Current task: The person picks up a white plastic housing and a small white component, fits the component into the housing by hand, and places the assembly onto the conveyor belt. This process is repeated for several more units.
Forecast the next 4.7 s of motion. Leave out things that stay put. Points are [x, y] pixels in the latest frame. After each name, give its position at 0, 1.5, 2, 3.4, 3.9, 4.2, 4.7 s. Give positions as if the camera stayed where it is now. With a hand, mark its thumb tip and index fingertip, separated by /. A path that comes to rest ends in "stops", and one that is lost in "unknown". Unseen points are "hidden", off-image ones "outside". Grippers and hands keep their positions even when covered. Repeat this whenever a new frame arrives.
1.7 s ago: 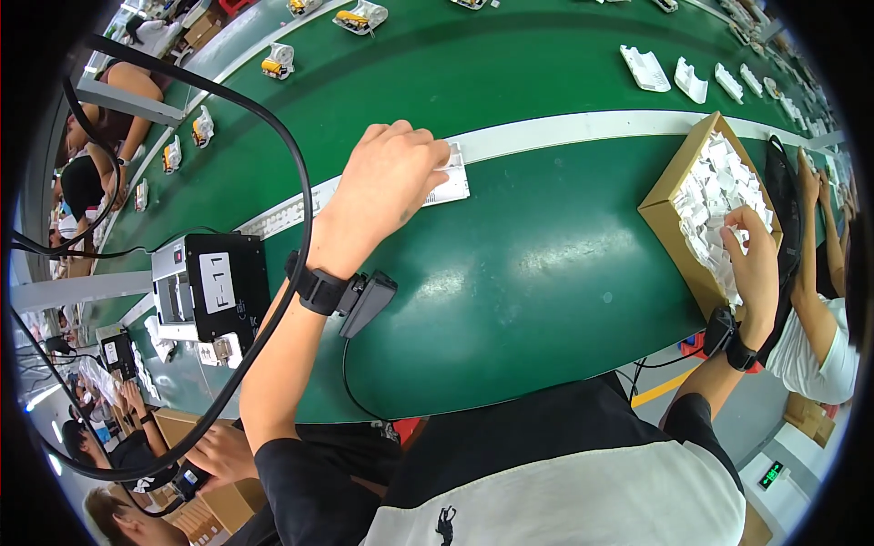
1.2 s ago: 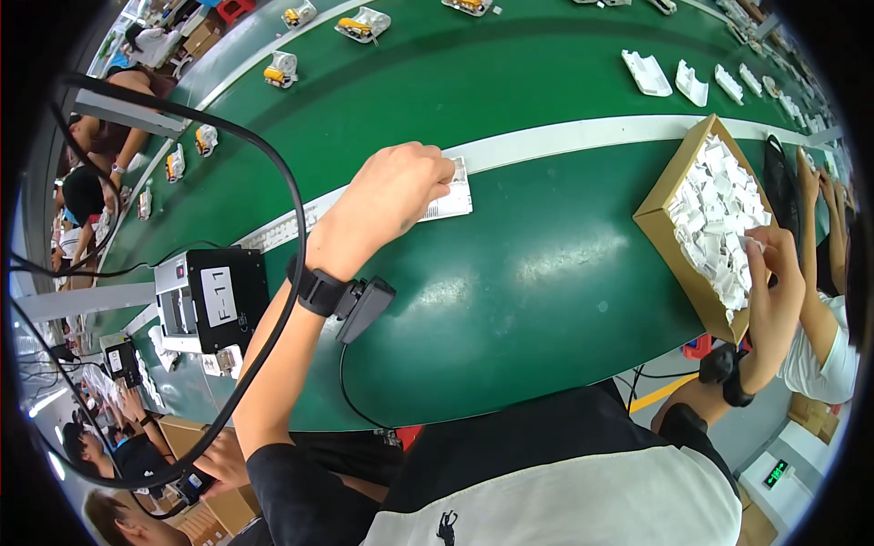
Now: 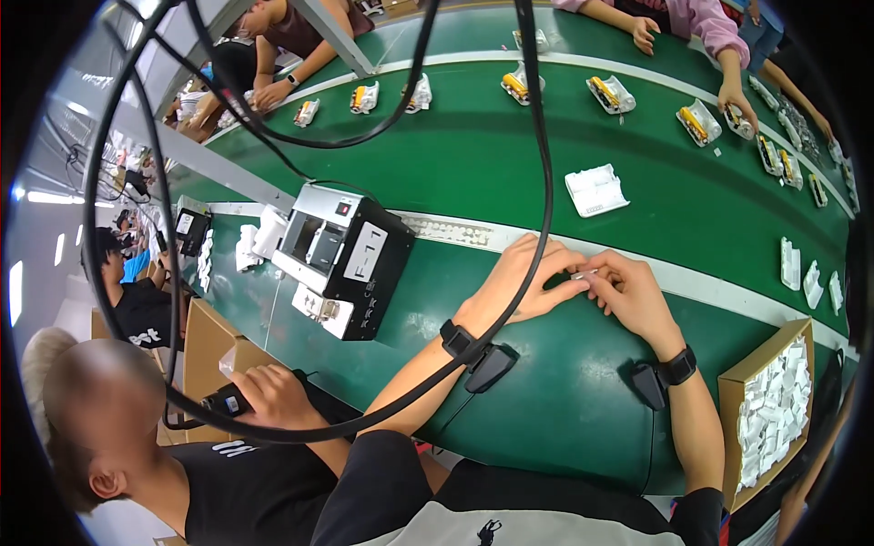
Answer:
left hand: [579, 283]/[581, 264] [589, 419]/[572, 377] outside/[555, 544] [577, 288]/[563, 269] [578, 290]/[557, 285] [575, 290]/[562, 286] [573, 288]/[565, 280]

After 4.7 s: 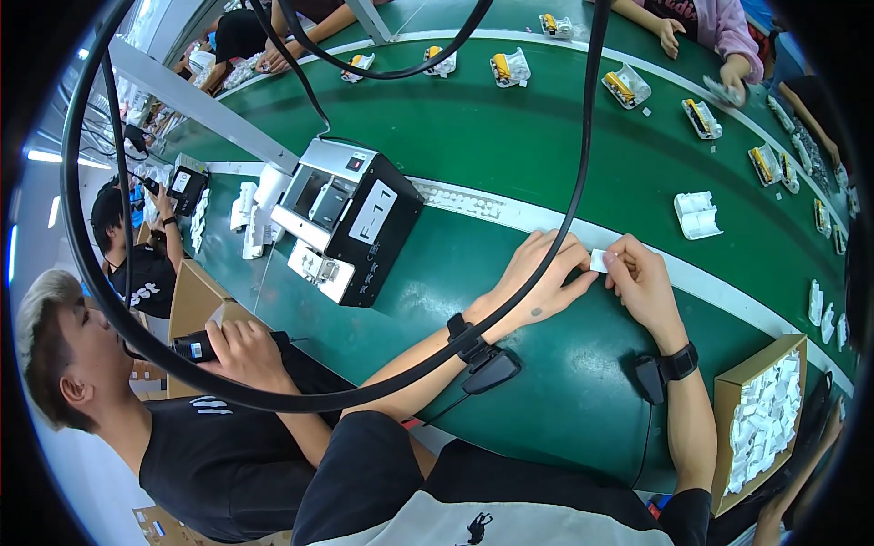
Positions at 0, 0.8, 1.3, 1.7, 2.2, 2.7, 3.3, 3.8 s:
small white plastic component: [599, 261] [601, 279] [591, 288] [592, 290] [589, 288] stops
left hand: [587, 278]/[580, 269] [583, 291]/[584, 277] [579, 298]/[576, 281] [588, 303]/[576, 282] [588, 306]/[576, 281] [585, 304]/[572, 278] stops
right hand: [605, 254]/[608, 265] [604, 270]/[598, 279] [595, 279]/[590, 284] [595, 281]/[593, 284] [595, 279]/[592, 283] [592, 279]/[589, 281] stops

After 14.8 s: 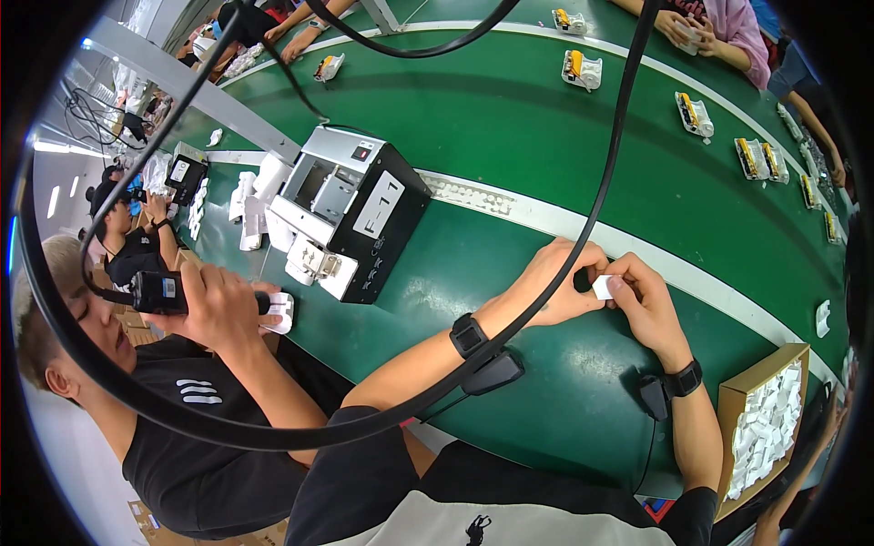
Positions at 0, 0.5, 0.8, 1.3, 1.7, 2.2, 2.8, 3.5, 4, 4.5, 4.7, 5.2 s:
small white plastic component: [602, 287] [601, 288] [602, 285] [603, 284] [603, 284] [607, 282] [604, 281] [604, 290] [599, 292] [581, 292] [542, 334] [537, 329]
white plastic housing: [279, 313] [279, 313] [279, 313] [279, 313] [279, 313] [279, 313] [279, 313] [279, 313] [386, 335] [495, 335] [506, 344] [512, 353]
left hand: [602, 298]/[594, 276] [603, 297]/[592, 276] [601, 293]/[594, 275] [597, 291]/[595, 273] [599, 295]/[594, 275] [608, 298]/[593, 279] [611, 298]/[590, 281] [477, 346]/[466, 349] [425, 355]/[395, 325] [505, 354]/[505, 317] [519, 357]/[510, 317] [517, 359]/[524, 324]
right hand: [607, 279]/[604, 282] [606, 280]/[603, 283] [607, 277]/[603, 282] [610, 275]/[606, 283] [608, 276]/[606, 282] [613, 273]/[609, 280] [609, 273]/[604, 282] [613, 283]/[614, 287] [608, 290]/[616, 287] [589, 291]/[599, 293] [556, 333]/[563, 325] [546, 323]/[555, 318]

